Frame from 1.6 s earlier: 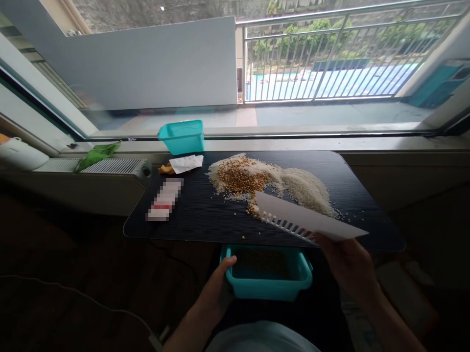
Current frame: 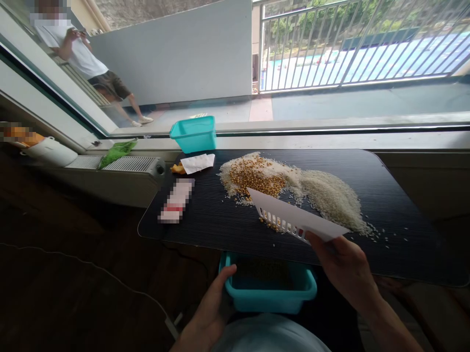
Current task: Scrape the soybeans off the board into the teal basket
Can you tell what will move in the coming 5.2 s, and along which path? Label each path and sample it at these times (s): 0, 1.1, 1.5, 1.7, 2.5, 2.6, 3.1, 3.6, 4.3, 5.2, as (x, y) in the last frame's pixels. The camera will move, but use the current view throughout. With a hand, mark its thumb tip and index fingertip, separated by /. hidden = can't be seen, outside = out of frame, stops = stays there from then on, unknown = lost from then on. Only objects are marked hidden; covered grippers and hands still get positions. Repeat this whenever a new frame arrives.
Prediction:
white slotted plastic scraper: (294, 217) (281, 226) (312, 231) (344, 230) (345, 220) (344, 218) (338, 217) (338, 220) (335, 219) (375, 249)
teal basket with dark contents: (269, 285) (266, 286) (270, 286) (297, 303) (303, 303) (303, 301) (303, 302) (306, 300) hidden (305, 302)
left hand: (237, 263)/(244, 262) (231, 261)/(241, 262) (238, 264)/(247, 265) (256, 269)/(268, 277) (263, 269)/(269, 276) (263, 269)/(267, 274) (264, 270)/(271, 276) (262, 269)/(273, 278) unknown
right hand: (308, 233)/(301, 228) (298, 237)/(289, 227) (328, 242)/(318, 236) (364, 244)/(356, 237) (366, 232)/(358, 224) (364, 231)/(355, 223) (362, 229)/(351, 221) (358, 229)/(351, 221) (356, 232)/(348, 223) (399, 264)/(388, 252)

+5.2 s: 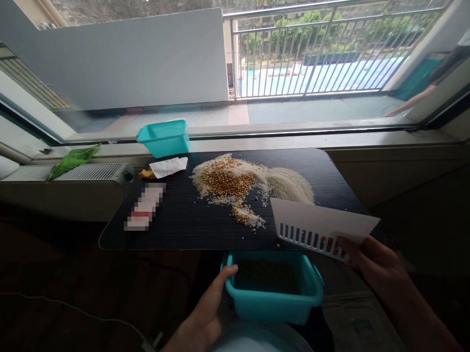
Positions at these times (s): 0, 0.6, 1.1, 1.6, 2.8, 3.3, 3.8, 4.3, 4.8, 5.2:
white slotted plastic scraper: (322, 228) (287, 217) (278, 230) (292, 212) (317, 229) (293, 231) (277, 217) (277, 205) (278, 214) (283, 221)
teal basket with dark contents: (272, 286) (268, 285) (264, 285) (261, 283) (263, 286) (263, 285) (256, 281) stops
right hand: (336, 236)/(331, 230) (301, 225)/(297, 219) (292, 237)/(287, 231) (301, 224)/(299, 219) (327, 241)/(327, 233) (306, 239)/(301, 233) (290, 226)/(289, 220) (288, 216)/(287, 213) (289, 223)/(288, 218) (296, 230)/(294, 223)

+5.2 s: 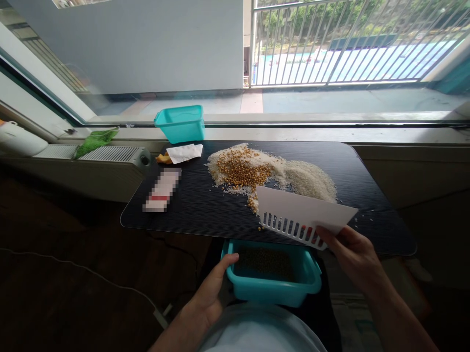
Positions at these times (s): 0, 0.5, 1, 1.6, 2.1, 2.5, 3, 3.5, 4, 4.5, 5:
white slotted plastic scraper: (303, 216) (293, 218) (278, 225) (311, 208) (292, 196) (288, 200) (233, 181) (221, 196) (285, 214) (295, 203) (288, 204)
teal basket with dark contents: (272, 273) (273, 273) (262, 269) (265, 269) (267, 269) (265, 269) (249, 267) (233, 267) (263, 277) (273, 273) (271, 272)
left hand: (238, 253)/(246, 256) (238, 252)/(247, 256) (230, 251)/(240, 253) (233, 251)/(240, 252) (234, 251)/(240, 252) (232, 250)/(238, 251) (216, 249)/(224, 249) (200, 247)/(209, 249) (222, 253)/(234, 256) (237, 252)/(247, 254) (235, 252)/(246, 255)
right hand: (317, 227)/(314, 220) (311, 229)/(306, 222) (297, 234)/(289, 225) (319, 223)/(317, 216) (302, 210)/(300, 205) (301, 212)/(298, 206) (246, 190)/(245, 187) (237, 199)/(234, 198) (298, 221)/(293, 215) (308, 216)/(306, 211) (301, 217)/(298, 214)

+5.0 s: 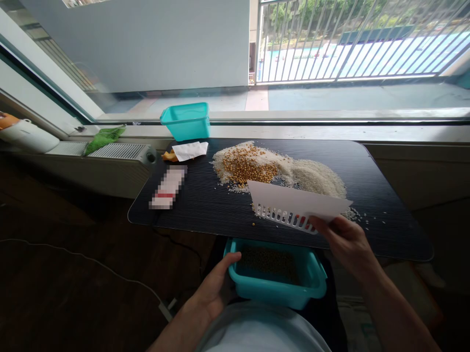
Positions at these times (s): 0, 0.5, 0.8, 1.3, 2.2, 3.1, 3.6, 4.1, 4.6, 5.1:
white slotted plastic scraper: (295, 204) (289, 215) (292, 197) (284, 192) (256, 197) (315, 199) (315, 198) (312, 205) stops
teal basket with dark contents: (276, 273) (268, 270) (268, 270) (267, 269) (245, 261) (263, 266) (276, 271) stops
left hand: (240, 251)/(250, 255) (234, 251)/(242, 251) (234, 250)/(240, 248) (234, 250)/(239, 248) (214, 246)/(222, 245) (230, 249)/(236, 248) (242, 250)/(248, 251) stops
right hand: (310, 218)/(305, 214) (304, 226)/(298, 218) (302, 207)/(302, 203) (297, 202)/(295, 200) (269, 206)/(265, 202) (322, 212)/(322, 207) (324, 211)/(323, 207) (325, 217)/(323, 212) stops

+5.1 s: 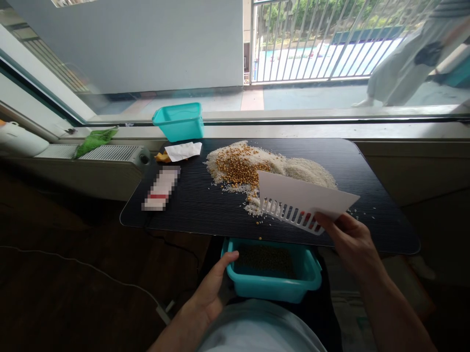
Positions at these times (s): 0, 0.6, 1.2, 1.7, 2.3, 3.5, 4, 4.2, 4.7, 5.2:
white slotted plastic scraper: (303, 200) (296, 196) (291, 198) (307, 210) (296, 218) hidden (316, 194) (312, 195) (292, 189) (304, 195)
teal basket with dark contents: (273, 271) (273, 271) (258, 265) (269, 268) (268, 268) hidden hidden (279, 265) (277, 268) (275, 270)
left hand: (238, 250)/(245, 251) (238, 250)/(245, 252) (226, 246)/(234, 248) (233, 247)/(241, 251) (233, 247)/(242, 250) unknown
right hand: (314, 212)/(312, 209) (308, 205)/(304, 199) (306, 205)/(301, 199) (321, 222)/(316, 215) (314, 229)/(308, 221) unknown

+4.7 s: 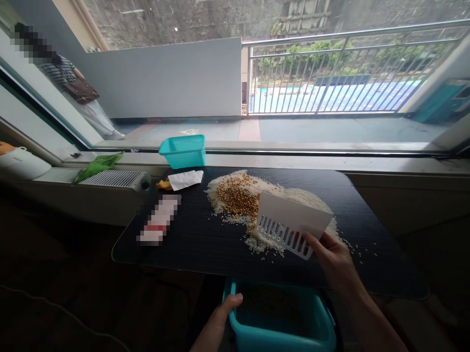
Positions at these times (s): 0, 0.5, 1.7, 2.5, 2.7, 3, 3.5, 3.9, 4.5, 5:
white slotted plastic scraper: (291, 223) (303, 231) (322, 232) (333, 215) (310, 216) (300, 221) (299, 224) (306, 233) (301, 257) (298, 229)
teal basket with dark contents: (281, 316) (278, 319) (271, 317) (275, 318) stops
left hand: (230, 290)/(233, 287) (235, 289)/(243, 292) (239, 290)/(242, 288) (241, 289)/(244, 291) (241, 289)/(244, 290) (240, 290)/(245, 290) (239, 290)/(245, 291) (238, 290)/(245, 292) stops
right hand: (304, 229)/(300, 225) (306, 250)/(305, 243) (324, 256)/(322, 254) (335, 233)/(333, 234) (317, 235)/(315, 236) (309, 239)/(307, 239) (307, 242)/(306, 239) (314, 254)/(314, 249) (320, 278)/(316, 271) (306, 248)/(306, 244)

